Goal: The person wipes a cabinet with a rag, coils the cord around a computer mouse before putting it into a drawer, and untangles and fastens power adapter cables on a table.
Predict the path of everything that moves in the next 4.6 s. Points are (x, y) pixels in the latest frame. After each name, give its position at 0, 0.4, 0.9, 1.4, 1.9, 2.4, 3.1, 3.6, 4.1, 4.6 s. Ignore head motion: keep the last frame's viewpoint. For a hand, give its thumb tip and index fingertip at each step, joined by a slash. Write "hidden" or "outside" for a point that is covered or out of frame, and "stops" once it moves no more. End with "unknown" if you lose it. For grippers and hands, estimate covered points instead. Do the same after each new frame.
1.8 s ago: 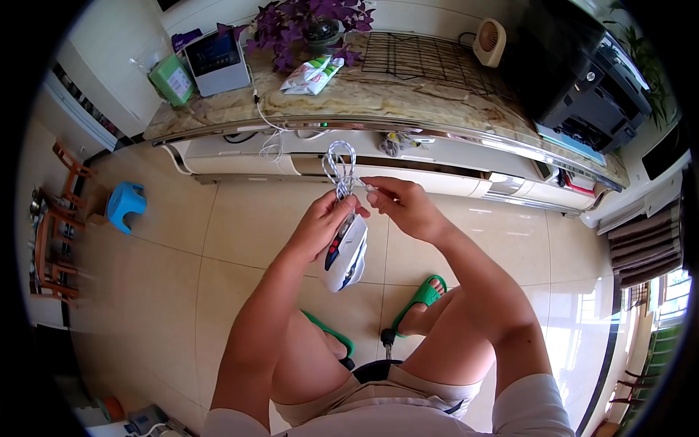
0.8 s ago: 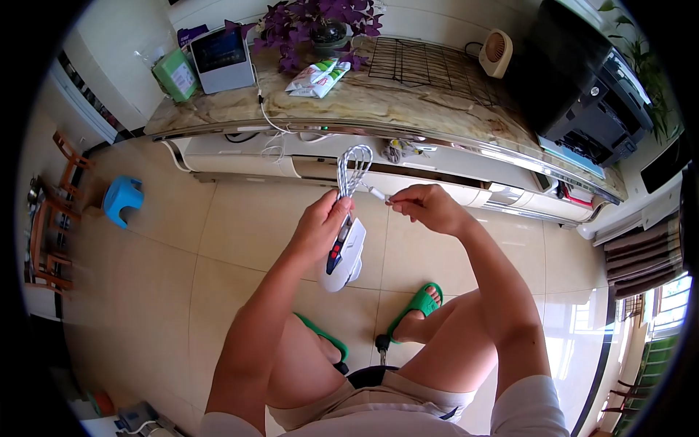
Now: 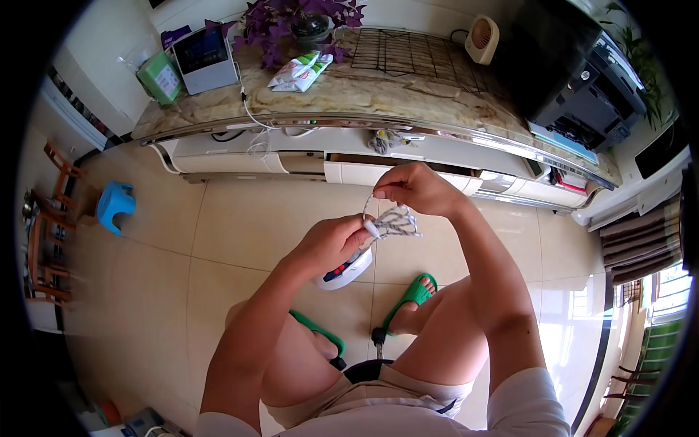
white wired computer mouse: (345, 268) (341, 251) (339, 253) (341, 249) (345, 250) (347, 266) (336, 275) (327, 277) (328, 283) (326, 285)
left hand: (364, 236)/(370, 227) (343, 203)/(341, 185) (344, 203)/(346, 186) (342, 202)/(342, 185) (348, 215)/(357, 188) (357, 218)/(362, 200) (362, 226)/(368, 206) (358, 225)/(369, 212) (365, 234)/(380, 227) (366, 241)/(376, 233)
right hand: (383, 197)/(379, 196) (375, 210)/(371, 206) (378, 188)/(377, 175) (366, 186)/(371, 194) (373, 191)/(375, 199) (385, 165)/(390, 162) (370, 202)/(373, 175) (380, 198)/(365, 191) (389, 177)/(368, 176) (385, 181)/(375, 193)

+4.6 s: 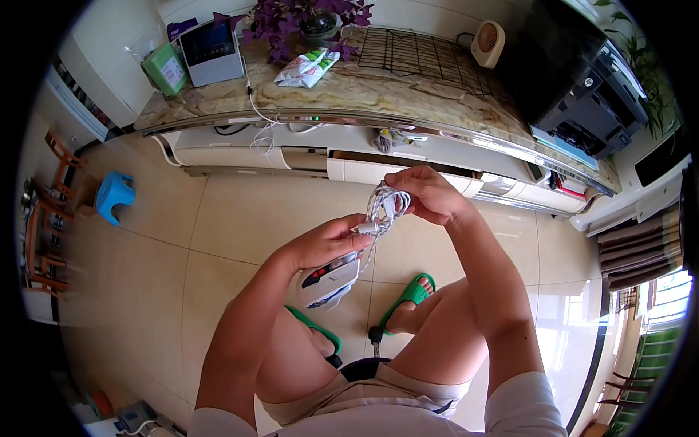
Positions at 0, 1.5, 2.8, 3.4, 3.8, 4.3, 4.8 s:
white wired computer mouse: (329, 280) (350, 225) (396, 199) (403, 192) (402, 191) (402, 190) (393, 192)
wooden drawer with white front: (388, 173) (411, 171) (394, 187) stops
left hand: (369, 237)/(379, 229) (329, 182)/(345, 198) (369, 173)/(377, 181) (373, 178)/(371, 175) (362, 187)/(367, 177) (355, 188)/(359, 181) (269, 238)/(271, 230)
right hand: (390, 178)/(380, 190) (424, 185)/(423, 171) (407, 205)/(411, 191) (416, 187)/(416, 180) (415, 190)/(416, 188) (420, 192)/(420, 183) (404, 226)/(398, 200)

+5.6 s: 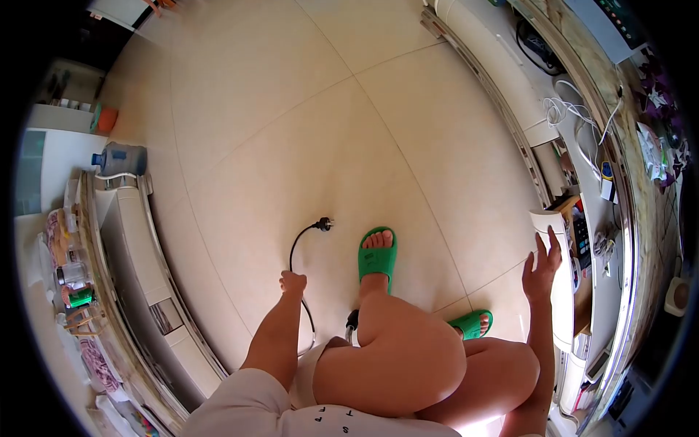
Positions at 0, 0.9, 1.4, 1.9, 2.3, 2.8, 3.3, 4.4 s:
black power adapter with cables: (295, 268) (227, 363) (162, 292) (156, 257) (119, 363) (117, 418) outside outside
left hand: (301, 277)/(287, 273) (191, 324)/(196, 310) (158, 288)/(168, 281) (165, 284)/(175, 296) (113, 385)/(128, 399) unknown
right hand: (535, 257)/(538, 233) (315, 311)/(266, 302) (168, 253)/(176, 249) (180, 158)/(183, 168) (128, 313)/(132, 309) (145, 432)/(139, 424) unknown

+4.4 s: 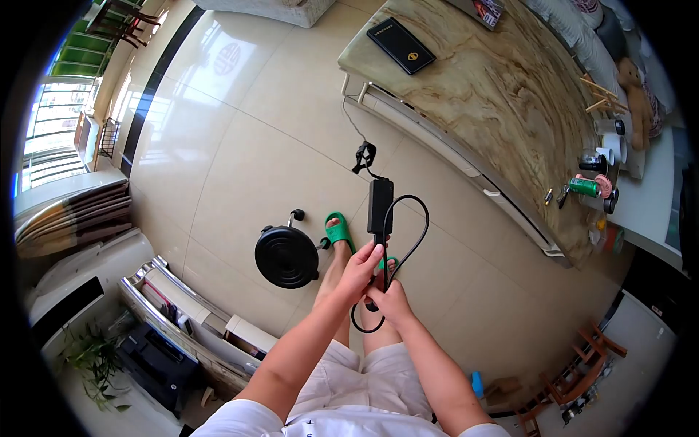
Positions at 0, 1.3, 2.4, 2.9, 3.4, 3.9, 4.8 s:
black power adapter with cables: (380, 206) (275, 65) (242, 19) (232, 7) (221, 13) (208, 5) outside
left hand: (377, 244)/(385, 239) (254, 85)/(281, 91) (231, 12)/(242, 12) outside outside outside outside
right hand: (364, 285)/(368, 284) (263, 94)/(260, 94) (224, 32)/(236, 34) (232, 23)/(246, 3) (240, 21)/outside (228, 15)/outside outside

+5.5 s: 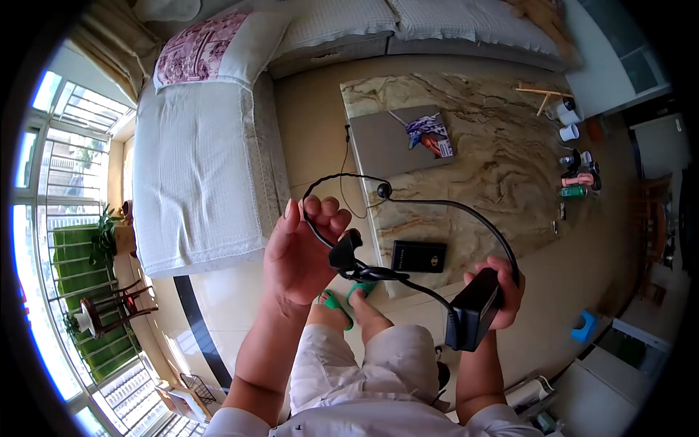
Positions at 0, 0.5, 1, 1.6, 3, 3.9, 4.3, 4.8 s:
black power adapter with cables: (475, 309) (496, 206) (478, 201) (468, 216) (474, 218) stops
left hand: (285, 204)/(309, 210) (409, 161)/(412, 157) (443, 164)/(444, 150) (440, 208)/(436, 204) (431, 220)/(429, 214) (440, 219)/(442, 215) (441, 216)/(442, 211) (448, 219)/(448, 216)
right hand: (463, 274)/(500, 269) (498, 217)/(520, 202) (489, 214)/(497, 185) (470, 227)/(480, 201) (444, 215)/(441, 220) (447, 214)/(448, 218) stops

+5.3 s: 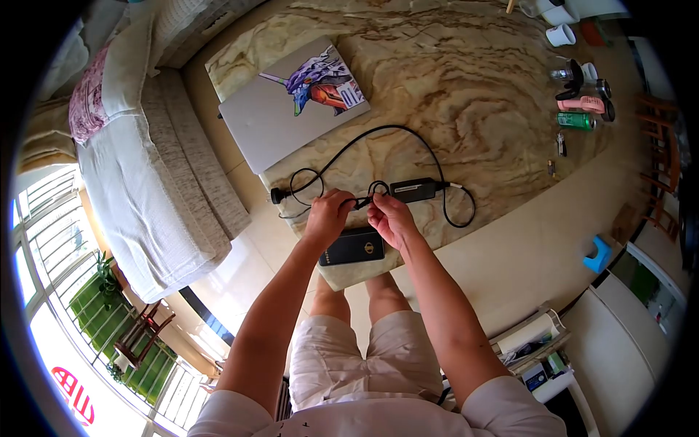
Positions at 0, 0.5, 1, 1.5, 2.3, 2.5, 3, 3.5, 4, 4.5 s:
black power adapter with cables: (413, 190) (412, 196) (401, 197) (391, 194) (384, 200) (383, 205) (373, 224) (360, 226) (365, 202) (437, 156)
left hand: (352, 203)/(354, 199) (370, 210)/(365, 209) (350, 204)/(349, 202) (344, 204)/(343, 198) (359, 204)/(357, 198) (355, 209)/(351, 193) (352, 226)/(334, 179) (333, 240)/(336, 225) (318, 259)/(309, 234) (314, 248)/(320, 235)
right hand: (377, 194)/(375, 199) (367, 213)/(366, 216) (406, 206)/(401, 208) (409, 196)/(400, 199) (386, 209)/(386, 192) (385, 214)/(384, 192) (381, 235)/(372, 208) (375, 224)/(358, 199) (389, 198)/(368, 171) (464, 159)/(452, 138)

